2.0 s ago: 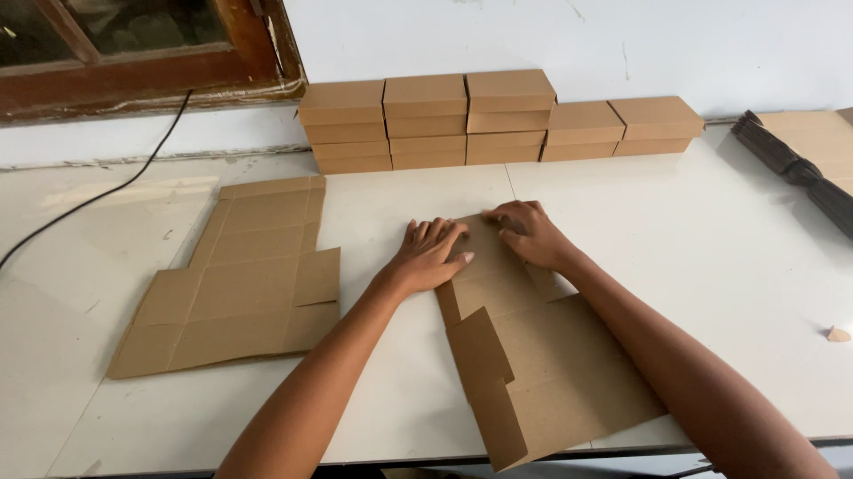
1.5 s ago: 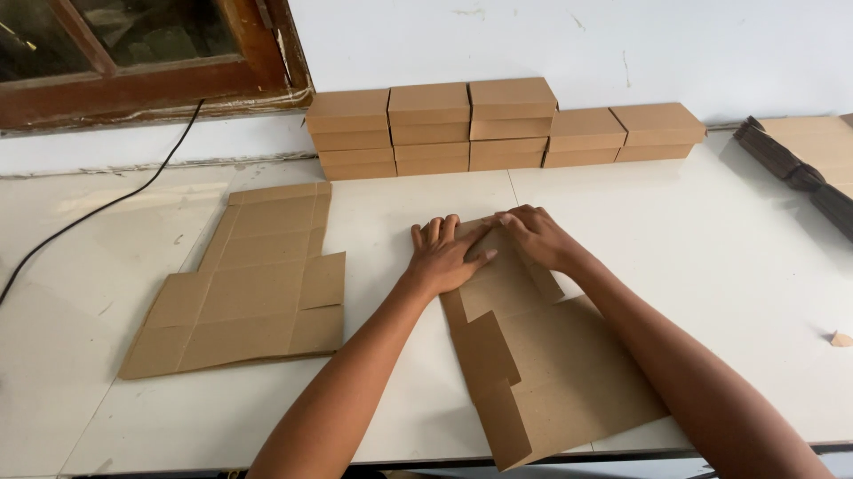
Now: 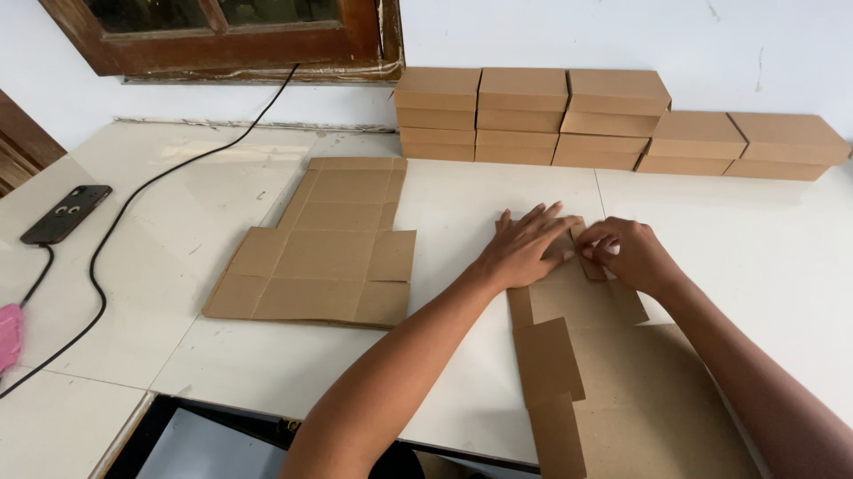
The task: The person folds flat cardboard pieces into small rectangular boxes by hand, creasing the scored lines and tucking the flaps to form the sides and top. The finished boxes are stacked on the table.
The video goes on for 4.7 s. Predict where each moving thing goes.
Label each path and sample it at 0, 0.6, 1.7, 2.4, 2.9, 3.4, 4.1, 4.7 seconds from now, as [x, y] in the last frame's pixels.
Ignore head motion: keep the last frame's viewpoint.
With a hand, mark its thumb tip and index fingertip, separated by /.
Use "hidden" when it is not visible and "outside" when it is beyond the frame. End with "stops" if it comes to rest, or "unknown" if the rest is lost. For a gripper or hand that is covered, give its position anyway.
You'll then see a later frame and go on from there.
brown folding cardboard box: [610, 359] [609, 357] [603, 359] [575, 333] [561, 332] [550, 332] [550, 324] [543, 314]
left hand: [573, 251]/[579, 220] [563, 244]/[575, 232] [587, 268]/[584, 230] [562, 246]/[560, 226] [555, 244]/[552, 228] [585, 310]/[580, 291] [572, 310]/[572, 288] [566, 298]/[561, 280]
right hand: [585, 254]/[580, 238] [589, 275]/[592, 260] [600, 281]/[616, 272] [621, 305]/[637, 293] [610, 302]/[591, 299] [585, 310]/[631, 308] [621, 369]/[626, 337] [606, 328]/[626, 366]

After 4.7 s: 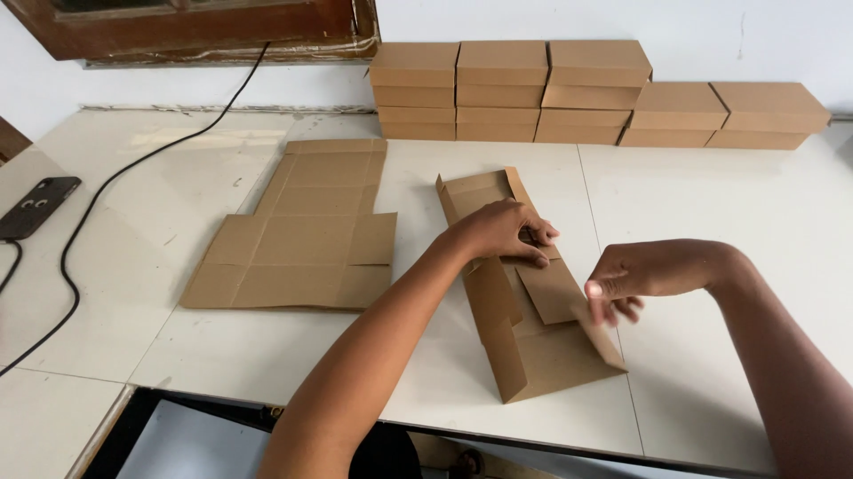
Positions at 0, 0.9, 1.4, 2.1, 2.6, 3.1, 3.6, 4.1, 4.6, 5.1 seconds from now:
brown folding cardboard box: [525, 285] [523, 286] [527, 280] [525, 273] [538, 268] [521, 229] [540, 189] [563, 204] [560, 192] [561, 200]
left hand: [548, 268]/[544, 251] [552, 263]/[554, 242] [541, 176]/[553, 169] [542, 391]/[532, 302] [555, 376]/[503, 290] [502, 245]/[461, 205] [496, 197]/[458, 151] [522, 166]/[516, 136] [498, 153]/[502, 118] [507, 152]/[518, 118]
right hand: [585, 294]/[606, 331] [612, 367]/[646, 342] [592, 366]/[580, 283] [582, 343]/[561, 287] [586, 316]/[574, 259] [566, 244]/[574, 193] [580, 199]/[581, 133] [588, 195]/[580, 189] [611, 180]/[634, 111] [623, 182]/[640, 119]

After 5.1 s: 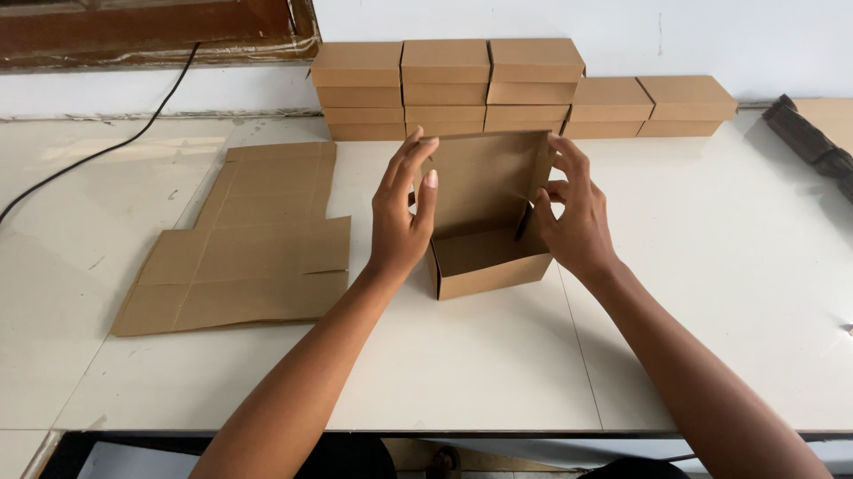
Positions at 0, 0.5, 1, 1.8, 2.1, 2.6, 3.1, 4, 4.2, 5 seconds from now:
left hand: [429, 173]/[437, 139] [428, 178]/[423, 136] [434, 169]/[436, 147] [456, 195]/[460, 153] [443, 177]/[440, 135] [429, 178]/[425, 154] [413, 164]/[419, 154] [404, 221]/[432, 169] [427, 278]/[432, 171] [451, 242]/[454, 179]
right hand: [547, 194]/[555, 135] [544, 195]/[545, 148] [537, 189]/[550, 141] [531, 221]/[529, 189] [538, 207]/[533, 197] [538, 208]/[534, 183] [533, 204]/[531, 185] [544, 202]/[529, 179] [555, 217]/[533, 175] [541, 239]/[520, 177]

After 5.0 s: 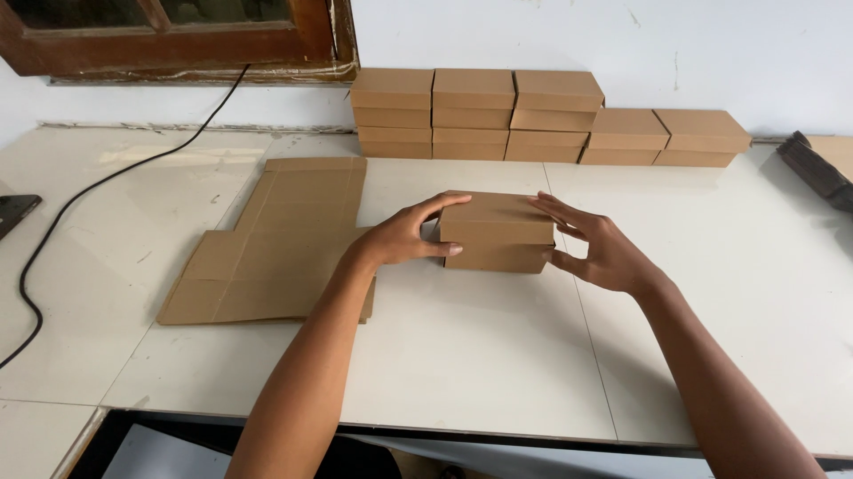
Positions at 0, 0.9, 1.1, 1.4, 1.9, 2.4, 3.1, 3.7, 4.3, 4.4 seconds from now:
brown folding cardboard box: [496, 232] [497, 227] [497, 226] [497, 225] [496, 224] [496, 227] [495, 220] [552, 190] [703, 104] [679, 106]
left hand: [464, 256]/[469, 197] [462, 266]/[469, 196] [466, 262]/[466, 194] [464, 263]/[468, 200] [460, 258]/[467, 196] [451, 257]/[459, 189] [462, 241]/[458, 187] [475, 224]/[481, 214] [481, 234]/[492, 232] [483, 236]/[492, 233]
right hand: [550, 258]/[532, 198] [559, 247]/[550, 215] [559, 243]/[554, 214] [551, 250]/[554, 191] [540, 256]/[537, 203] [539, 252]/[536, 208] [548, 242]/[541, 213] [596, 206]/[590, 182] [756, 124]/[751, 100] [725, 119]/[724, 95]

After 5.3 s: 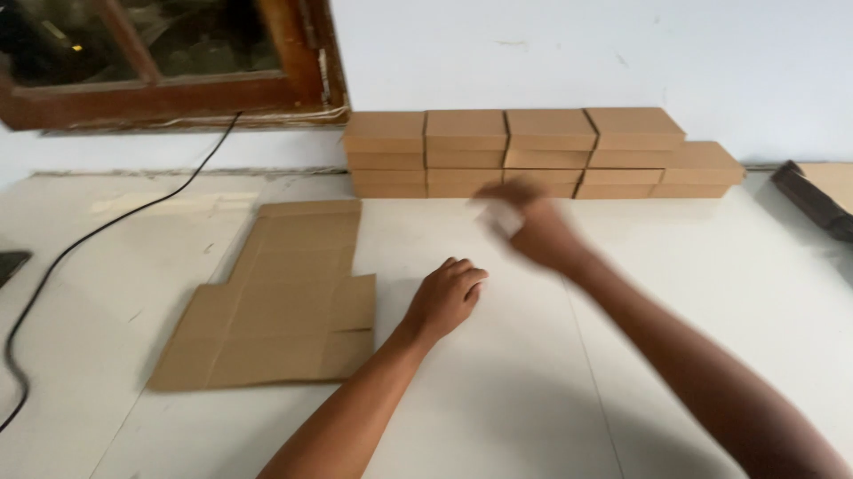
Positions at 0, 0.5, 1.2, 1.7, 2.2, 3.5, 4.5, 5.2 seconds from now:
flat scored cardboard blank: [285, 295] [279, 301] [300, 223] [493, 258] [491, 303] [482, 298] [487, 304] [485, 306]
left hand: [477, 288]/[483, 282] [472, 296]/[479, 292] [489, 315]/[497, 306] [451, 312]/[459, 262] [456, 341]/[448, 337] [469, 377]/[475, 296] [467, 389]/[483, 316] [474, 409]/[490, 301]
right hand: [491, 220]/[478, 193] [294, 382]/[307, 371] [346, 206]/[349, 212] [532, 296]/[508, 296] [528, 333]/[524, 325] [516, 366]/[508, 284] [477, 392]/[465, 304] [504, 390]/[491, 332]

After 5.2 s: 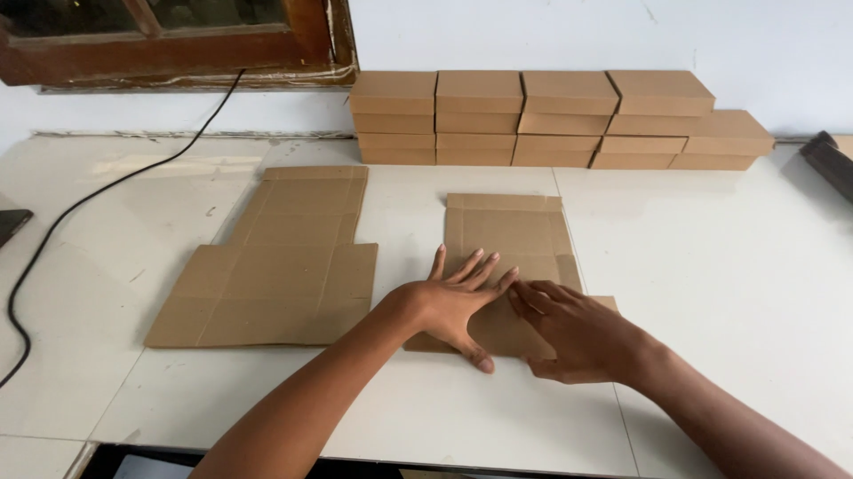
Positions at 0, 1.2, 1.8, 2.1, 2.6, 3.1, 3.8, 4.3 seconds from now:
left hand: [502, 379]/[518, 274] [529, 304]/[518, 265] [528, 321]/[519, 267] [510, 323]/[514, 271] [506, 330]/[510, 274] [506, 332]/[510, 269] [473, 225]/[464, 230] [498, 301]/[491, 317]
right hand: [528, 363]/[515, 306] [526, 296]/[518, 274] [528, 325]/[534, 304] [588, 319]/[581, 310] [519, 320]/[513, 296] [533, 316]/[529, 275] [567, 312]/[562, 304] [577, 339]/[570, 334]

